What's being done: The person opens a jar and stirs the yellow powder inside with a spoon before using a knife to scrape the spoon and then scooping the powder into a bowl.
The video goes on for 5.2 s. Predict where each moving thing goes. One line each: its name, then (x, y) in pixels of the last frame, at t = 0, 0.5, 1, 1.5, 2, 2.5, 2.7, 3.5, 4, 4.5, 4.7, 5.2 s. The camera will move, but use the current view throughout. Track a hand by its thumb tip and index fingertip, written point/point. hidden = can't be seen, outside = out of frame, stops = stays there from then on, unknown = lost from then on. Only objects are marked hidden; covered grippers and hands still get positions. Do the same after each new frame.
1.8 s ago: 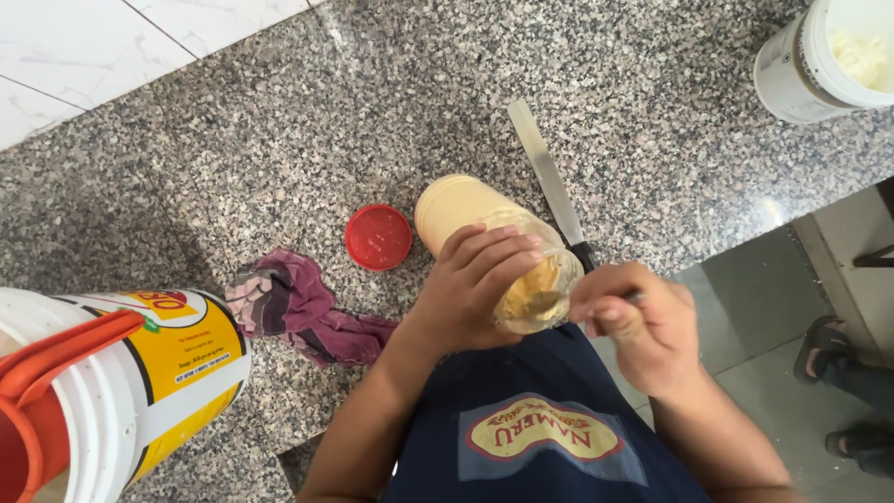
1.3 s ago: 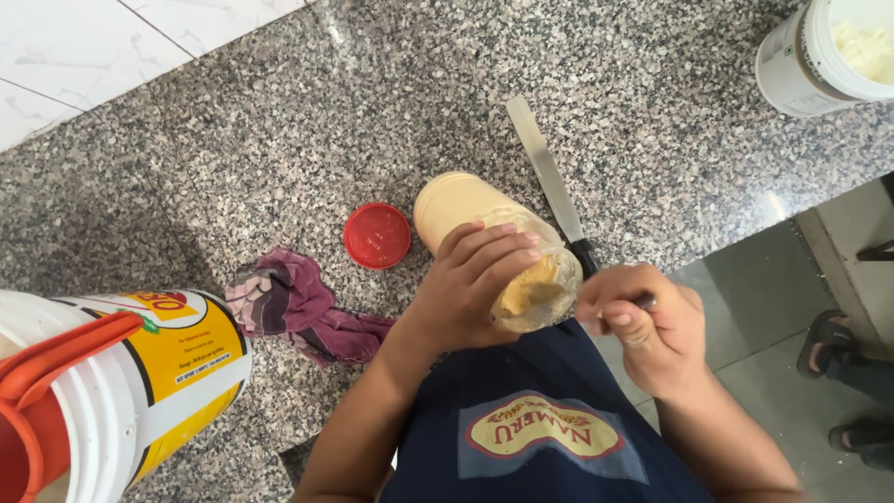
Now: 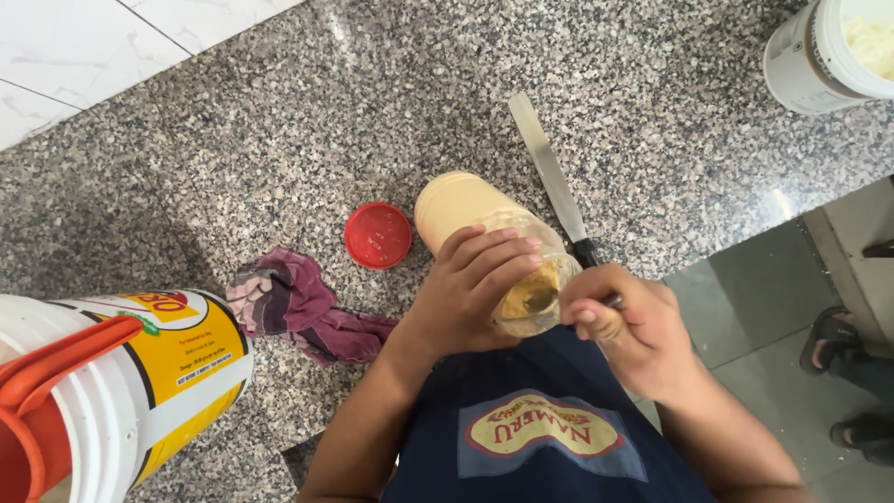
metal spoon: (563, 299) (571, 300) (576, 300) (568, 293) (563, 290) (546, 288) (532, 305) (561, 295) (580, 290) (544, 298) (537, 307) (554, 331)
left hand: (523, 321)/(534, 261) (523, 322)/(525, 255) (521, 324)/(528, 259) (521, 321)/(527, 257) (518, 323)/(522, 255) (523, 321)/(518, 255) (526, 321)/(513, 256) (521, 321)/(514, 253) (518, 323)/(513, 255) (523, 318)/(511, 254) stops
right hand: (581, 306)/(576, 304) (598, 315)/(589, 310) (599, 306)/(590, 304) (591, 312)/(583, 306) (592, 318)/(584, 308) (579, 316)/(564, 308) (537, 316)/(538, 311) (556, 303)/(543, 298) (619, 337)/(599, 318) (569, 335)/(560, 330) (568, 338)/(557, 334) (608, 365)/(586, 363)

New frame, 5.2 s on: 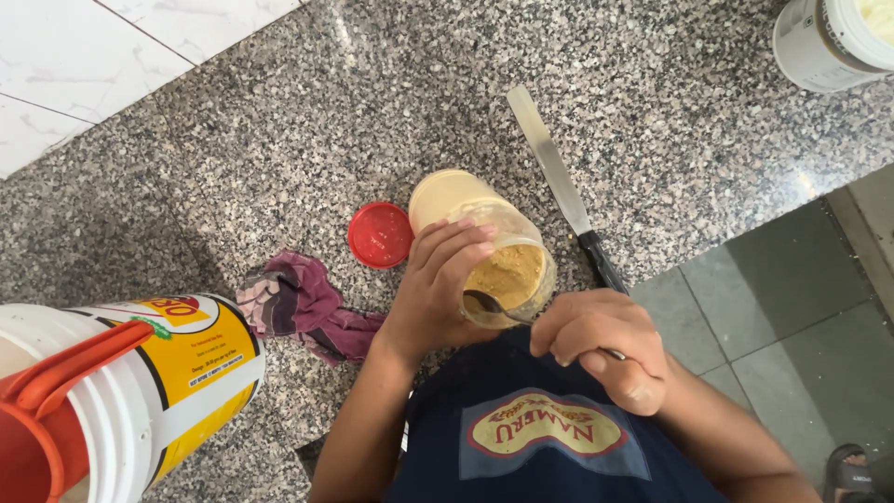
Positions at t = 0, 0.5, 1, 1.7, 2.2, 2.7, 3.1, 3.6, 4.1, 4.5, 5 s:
clear plastic jar of yellow powder: (481, 246) (480, 243) (482, 243) (473, 241) (462, 248) stops
metal spoon: (535, 326) (535, 357) (544, 320) (574, 261) (572, 248) (575, 249) (574, 249) (564, 260) (571, 249) stops
left hand: (511, 313)/(485, 249) (508, 309)/(487, 242) (512, 308)/(484, 248) (497, 300)/(451, 224) (491, 298)/(415, 209) (490, 289)/(471, 242) (489, 286)/(485, 253) (491, 292)/(468, 266) (490, 289)/(469, 246) (490, 288)/(466, 251) (487, 287)/(463, 268)
right hand: (589, 357)/(569, 356) (587, 429)/(562, 410) (613, 357)/(592, 354) (686, 257)/(649, 275) (696, 244)/(654, 265) (700, 243)/(656, 265) (700, 237)/(661, 265) (667, 234)/(637, 255) (676, 240)/(641, 262) (681, 243)/(647, 268) (670, 240)/(641, 269)

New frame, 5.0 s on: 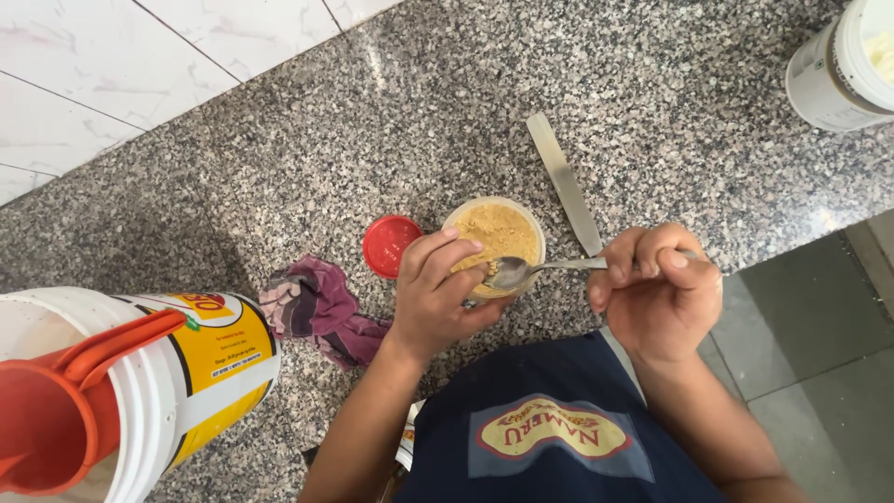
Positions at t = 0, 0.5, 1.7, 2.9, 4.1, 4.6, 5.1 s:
clear plastic jar of yellow powder: (492, 249) (492, 249) (492, 249) (492, 249) (492, 249) (485, 249) (510, 262)
metal spoon: (584, 264) (587, 262) (562, 324) (708, 306) (767, 317) (744, 314) (725, 338)
left hand: (502, 294)/(481, 273) (504, 294)/(479, 254) (472, 301)/(457, 299) (584, 265)/(581, 240) (494, 247)/(486, 241) (460, 243)/(447, 236) (510, 287)/(452, 197)
right hand: (678, 253)/(650, 281) (682, 261)/(653, 283) (630, 427)/(612, 401) (794, 349)/(762, 338) (842, 364)/(813, 348) (824, 364)/(797, 349) (800, 378)/(772, 363)

